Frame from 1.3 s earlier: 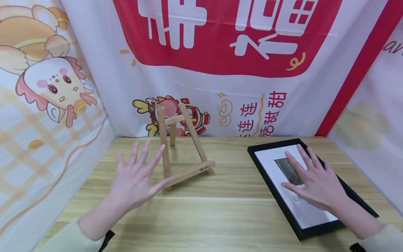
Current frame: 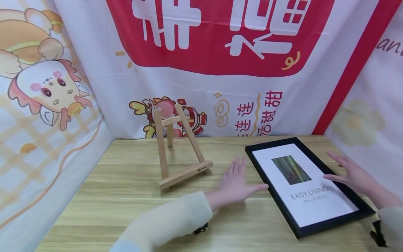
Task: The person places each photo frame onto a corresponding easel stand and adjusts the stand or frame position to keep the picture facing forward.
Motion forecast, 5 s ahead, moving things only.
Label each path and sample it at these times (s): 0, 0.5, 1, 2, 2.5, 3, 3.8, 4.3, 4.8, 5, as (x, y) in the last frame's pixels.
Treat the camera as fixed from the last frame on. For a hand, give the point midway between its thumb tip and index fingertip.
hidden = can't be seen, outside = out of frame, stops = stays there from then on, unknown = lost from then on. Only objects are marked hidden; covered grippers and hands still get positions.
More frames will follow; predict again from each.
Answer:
black photo frame: (305, 183) (305, 183) (305, 183) (303, 182) (304, 179) (298, 165) (271, 142) (245, 133) (214, 124) (201, 120)
left hand: (252, 168) (263, 177) (266, 181) (266, 182) (262, 180) (255, 167) (228, 146) (205, 139) (176, 136) (163, 135)
right hand: (321, 163) (322, 169) stops

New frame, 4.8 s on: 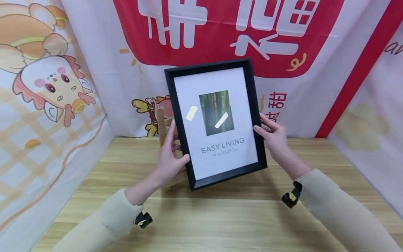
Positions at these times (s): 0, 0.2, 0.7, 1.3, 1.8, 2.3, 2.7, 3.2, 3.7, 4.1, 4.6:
black photo frame: (217, 125) (204, 120) (177, 109) (171, 121) (170, 125) (170, 126) (170, 126) (170, 126) (170, 126) (172, 125) (187, 123)
wooden easel stand: (165, 143) (165, 143) (165, 143) (165, 143) (165, 143) (165, 143) (165, 143) (165, 143) (187, 176) (189, 175) (201, 173)
left hand: (180, 136) (167, 134) (140, 130) (134, 137) (134, 140) (135, 141) (137, 154) (145, 172) (151, 173) (153, 172) (165, 167)
right hand: (253, 119) (241, 115) (217, 105) (208, 116) (206, 119) (205, 120) (208, 132) (209, 149) (210, 151) (212, 151) (224, 151)

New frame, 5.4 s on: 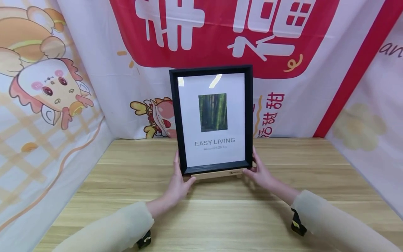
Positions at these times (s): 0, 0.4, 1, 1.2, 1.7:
black photo frame: (213, 121) (223, 121) (227, 122) stops
left hand: (184, 163) (190, 161) stops
right hand: (244, 157) (251, 159) (254, 161) stops

